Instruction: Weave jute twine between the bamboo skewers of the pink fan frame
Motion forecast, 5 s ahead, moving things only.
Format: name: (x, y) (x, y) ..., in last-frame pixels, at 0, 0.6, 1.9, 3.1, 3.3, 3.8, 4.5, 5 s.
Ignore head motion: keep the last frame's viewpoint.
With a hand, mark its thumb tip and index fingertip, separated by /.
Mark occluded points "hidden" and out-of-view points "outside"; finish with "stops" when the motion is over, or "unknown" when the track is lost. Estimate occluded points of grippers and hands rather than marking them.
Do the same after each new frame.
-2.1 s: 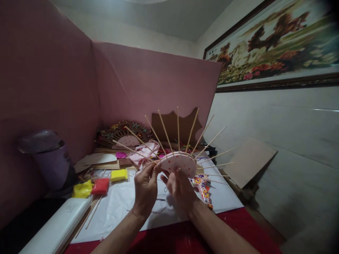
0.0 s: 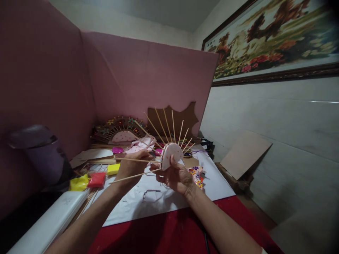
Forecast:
strand of jute twine: (147, 178) (140, 178) (129, 178) (133, 180) (142, 186) (133, 180) (129, 182) (129, 182)
right hand: (172, 154)/(160, 161) (174, 152)/(167, 156) (173, 154)/(167, 152) (171, 154)/(165, 158) (169, 157)/(165, 163) (168, 159)/(166, 162) (170, 157)/(167, 159) (170, 157)/(168, 158)

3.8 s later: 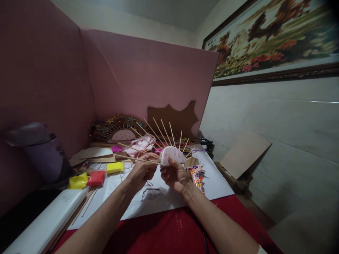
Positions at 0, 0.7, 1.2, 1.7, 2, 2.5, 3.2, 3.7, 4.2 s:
left hand: (161, 164)/(158, 161) (160, 164)/(162, 159) (161, 163)/(159, 161) (163, 162)/(159, 163) (162, 162)/(160, 162) (158, 164)/(160, 160) (160, 166)/(161, 164) (160, 167)/(165, 162) (160, 165)/(164, 163)
right hand: (168, 158)/(165, 161) (170, 156)/(166, 158) (170, 156)/(167, 157) (171, 155)/(169, 156) (170, 156)/(171, 157) (169, 156)/(168, 157) (165, 161)/(168, 160) stops

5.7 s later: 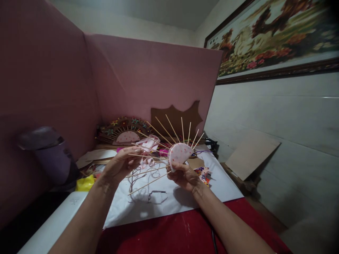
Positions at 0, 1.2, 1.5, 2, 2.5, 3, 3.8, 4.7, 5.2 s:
strand of jute twine: (139, 176) (144, 177) (146, 181) (151, 185) (151, 182) (151, 183) (150, 185) stops
left hand: (141, 151)/(140, 152) (142, 150)/(144, 150) (157, 160)/(157, 156) (168, 168)/(169, 167) (168, 167)/(169, 167) (168, 166)/(169, 169) (168, 167)/(167, 170) stops

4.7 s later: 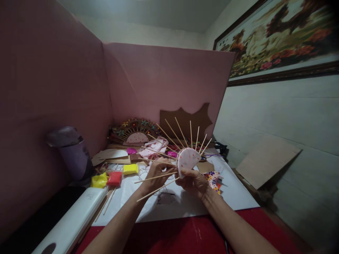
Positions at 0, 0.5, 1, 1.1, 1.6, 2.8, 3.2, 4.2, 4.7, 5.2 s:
strand of jute twine: (161, 186) (162, 187) (161, 186) (161, 186) (161, 186) (161, 184) (158, 179) (147, 174) (138, 172) (148, 176)
left hand: (180, 169)/(178, 172) (180, 169)/(178, 173) (179, 169)/(178, 175) (179, 169)/(177, 174) (179, 170)/(175, 174) (170, 164)/(170, 167) (162, 155)/(156, 162) (145, 160)/(137, 163) (151, 148)/(150, 147) (162, 152)/(161, 153)
right hand: (181, 172)/(181, 168) (181, 172)/(181, 169) (180, 172)/(180, 169) (181, 172)/(180, 169) (181, 172)/(181, 170) (182, 172)/(180, 169) (185, 171)/(183, 170) (182, 170)/(182, 167) (183, 172)/(181, 171) (183, 179)/(178, 175)

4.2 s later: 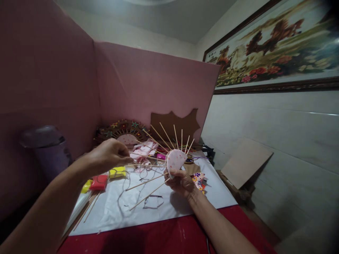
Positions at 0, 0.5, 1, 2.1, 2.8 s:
strand of jute twine: (135, 176) (125, 175) (136, 179) (138, 186) (140, 177)
left hand: (133, 162)/(125, 165) (140, 150)/(139, 150) (151, 155)/(150, 156) (156, 168)/(154, 169) (140, 151)/(140, 153)
right hand: (170, 172)/(170, 170) (170, 174)/(169, 173) (170, 181)/(166, 177) (171, 176)/(167, 176) (171, 178)/(167, 175)

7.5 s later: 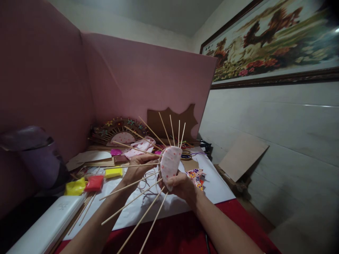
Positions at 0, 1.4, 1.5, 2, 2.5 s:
strand of jute twine: (148, 186) (150, 194) (149, 194) (150, 192) (151, 190)
left hand: (160, 162)/(162, 155) (165, 163)/(166, 159) (164, 163)/(165, 158) (165, 164)/(165, 161) (167, 165)/(167, 161)
right hand: (169, 183)/(161, 177) (169, 171)/(164, 168) (169, 171)/(164, 168) (172, 161)/(165, 164) unknown

